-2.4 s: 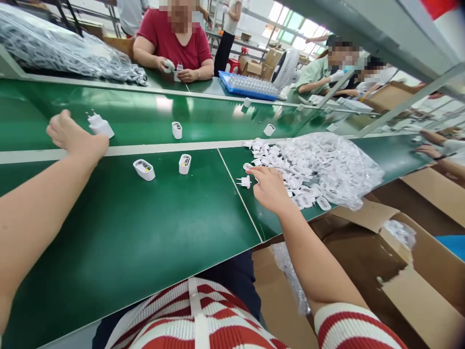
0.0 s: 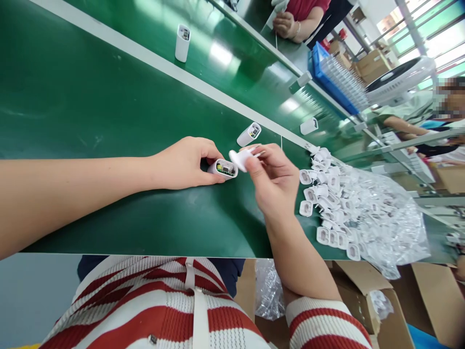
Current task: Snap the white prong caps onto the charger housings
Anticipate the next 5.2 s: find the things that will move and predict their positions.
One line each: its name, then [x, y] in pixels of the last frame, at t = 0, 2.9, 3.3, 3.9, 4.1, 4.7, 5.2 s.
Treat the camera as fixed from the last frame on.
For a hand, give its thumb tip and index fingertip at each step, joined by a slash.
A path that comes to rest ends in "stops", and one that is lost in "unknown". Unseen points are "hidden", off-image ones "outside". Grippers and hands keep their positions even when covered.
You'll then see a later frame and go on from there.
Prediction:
white prong cap: [241, 158] [229, 164] [240, 158] hidden hidden hidden hidden
white charger housing: [309, 126] [309, 126] [309, 126] [309, 126] [309, 126] [271, 104] [246, 166]
white prong cap: hidden hidden hidden hidden [316, 187] [306, 147] [263, 158]
left hand: [228, 179]/[220, 175] [226, 178]/[219, 176] [225, 178]/[219, 174] [198, 45]/[182, 44] [215, 21]/[187, 30] [237, 121]/[233, 107] [237, 178]/[232, 168]
right hand: [248, 157]/[244, 157] [221, 163]/[222, 165] [224, 153]/[238, 125] [302, 188]/[294, 179] [314, 183]/[306, 178] [324, 135]/[295, 123] [262, 161]/[261, 144]

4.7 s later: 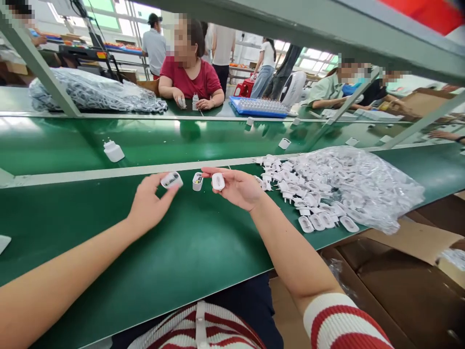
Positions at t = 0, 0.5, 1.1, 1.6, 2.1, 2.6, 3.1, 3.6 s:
white charger housing: [171, 180] [192, 213] [191, 215] [192, 215] [194, 216] [197, 215] [197, 214] [191, 216]
white prong cap: [218, 181] [211, 200] [206, 207] [206, 208] [208, 210] [209, 208] [206, 208] [196, 211]
left hand: [177, 185]/[175, 176] [196, 219]/[194, 213] stops
right hand: [220, 172]/[205, 172] [201, 201]/[192, 193] [191, 208]/[182, 206] [192, 207]/[184, 212] [192, 208]/[182, 212] [191, 208]/[184, 212] [191, 208]/[185, 210] [189, 210]/[180, 204]

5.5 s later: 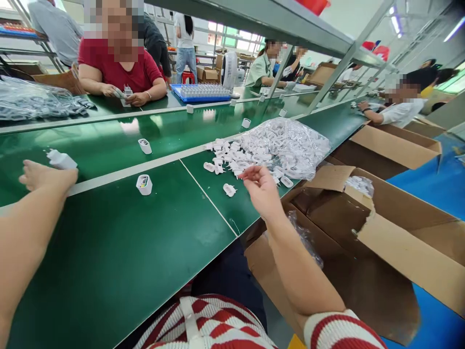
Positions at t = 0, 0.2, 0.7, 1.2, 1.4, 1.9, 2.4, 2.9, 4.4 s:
white charger housing: [65, 163] [56, 170] stops
white prong cap: [54, 155] [46, 161] stops
white charger housing: [144, 184] [144, 184] [151, 221] [138, 222] [138, 222] [139, 224] [139, 223] [136, 226] [138, 229]
white prong cap: [230, 190] [228, 191] [157, 189] [151, 188] [145, 195] [133, 214] [134, 203] [131, 222] [139, 222]
white charger housing: [145, 146] [145, 146] [145, 146] [145, 146] [145, 146] [145, 146] [145, 146] [145, 146] outside
left hand: [73, 163]/[34, 159] [112, 165]/[97, 157] [160, 226]/[158, 206] [152, 227]/[145, 213] [149, 227]/[145, 216] [149, 225]/[147, 217] [150, 227]/[146, 215] [149, 226]/[147, 219] [14, 186]/outside
right hand: [241, 181]/[240, 175] [226, 193]/[223, 186] [150, 207]/[154, 189] [147, 195]/[150, 180] [146, 209]/[154, 188] [135, 213]/[138, 202] [135, 209]/[139, 189] [139, 218]/[131, 220] [140, 230]/[131, 226]

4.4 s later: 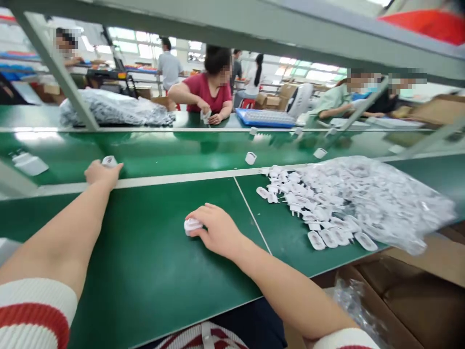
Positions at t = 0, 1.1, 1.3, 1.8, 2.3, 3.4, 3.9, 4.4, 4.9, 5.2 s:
white charger housing: [191, 229] [195, 231] [190, 236] [187, 236] [185, 237] [141, 166] [125, 168] [125, 168] [125, 168] hidden
white prong cap: [194, 223] [199, 224] [192, 230] [184, 231] [184, 232] [138, 160] [118, 166] [118, 166] [118, 166] hidden
white charger housing: [109, 163] [176, 214] stops
white charger housing: [251, 158] [251, 158] [251, 158] [251, 158] [251, 158] [251, 158] [183, 158] [210, 234] [206, 231] [205, 231]
white prong cap: hidden hidden hidden hidden hidden [257, 193] [242, 191] [234, 198] [219, 221] [218, 223]
left hand: [125, 165]/[111, 167] [199, 238]/[195, 219] [199, 238]/[198, 227] [199, 239]/[198, 234] [199, 238]/[199, 235] [148, 163]/[136, 165] [188, 159]/[180, 159] [211, 242]/[215, 230] [211, 236]/[206, 233] [211, 235]/[206, 234]
right hand: [191, 230]/[186, 224] [197, 234]/[192, 224] [196, 238]/[191, 230] [196, 229]/[192, 227] [196, 231]/[191, 231] [261, 194]/[257, 189] [244, 191]/[245, 190] [233, 202]/[232, 196] [207, 226]/[206, 222] [207, 225]/[203, 226]

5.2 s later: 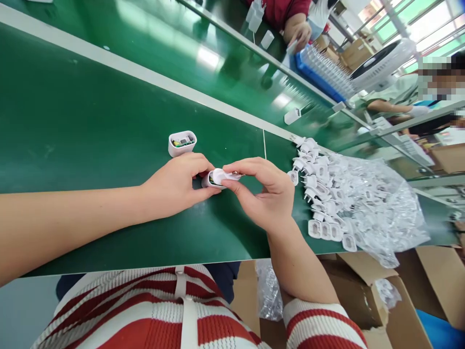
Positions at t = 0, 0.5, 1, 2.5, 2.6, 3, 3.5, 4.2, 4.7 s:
white charger housing: [182, 143] [182, 143] [182, 143] [182, 143] [182, 143] [200, 163] [203, 165] [191, 163] [187, 162]
white prong cap: hidden hidden hidden [295, 177] [290, 174] [265, 176] [234, 140] [200, 154] [192, 156]
white charger housing: [213, 180] [210, 181] [209, 181] [124, 14] stops
white prong cap: [223, 175] [220, 177] [222, 179] outside stops
left hand: [222, 188]/[214, 183] [221, 188]/[215, 183] [219, 188]/[212, 185] [162, 45]/[153, 35] unknown
right hand: [226, 175]/[222, 174] [225, 175]/[218, 175] [224, 175]/[213, 175] [306, 175]/[301, 168] [297, 172]/[292, 171] [256, 170]/[265, 171] [228, 145]/[230, 128] [211, 163]/[199, 152] [215, 162]/[197, 161]

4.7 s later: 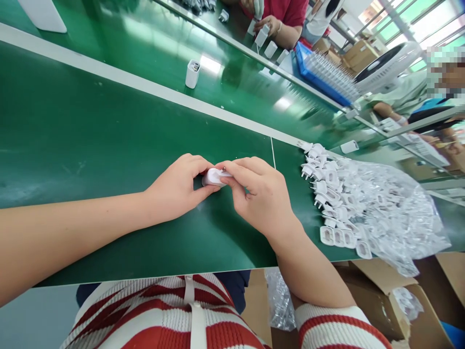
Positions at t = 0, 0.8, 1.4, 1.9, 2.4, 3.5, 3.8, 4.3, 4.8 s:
white charger housing: [211, 178] [228, 177] [250, 17] stops
white prong cap: [219, 174] [234, 165] outside outside outside outside outside outside hidden
white charger housing: [193, 74] [193, 74] [176, 73] [166, 73] [213, 190] [203, 186] [201, 186] [194, 187] [188, 187]
white prong cap: hidden hidden hidden hidden [288, 143] [229, 168] [225, 174] [207, 179] [204, 181]
left hand: [221, 186]/[217, 180] [223, 175]/[218, 164] [191, 49]/[161, 10] [182, 90]/[168, 54] [215, 195]/[208, 168] [211, 195]/[210, 184] [210, 196]/[210, 181] [209, 194]/[206, 185] [211, 192]/[206, 188]
right hand: [230, 174]/[214, 173] [221, 173]/[224, 139] [295, 153]/[308, 148] [302, 148]/[304, 144] [287, 147]/[288, 139] [228, 171]/[228, 159] [225, 176]/[231, 167] [211, 181]/[195, 170] [210, 181]/[195, 176]

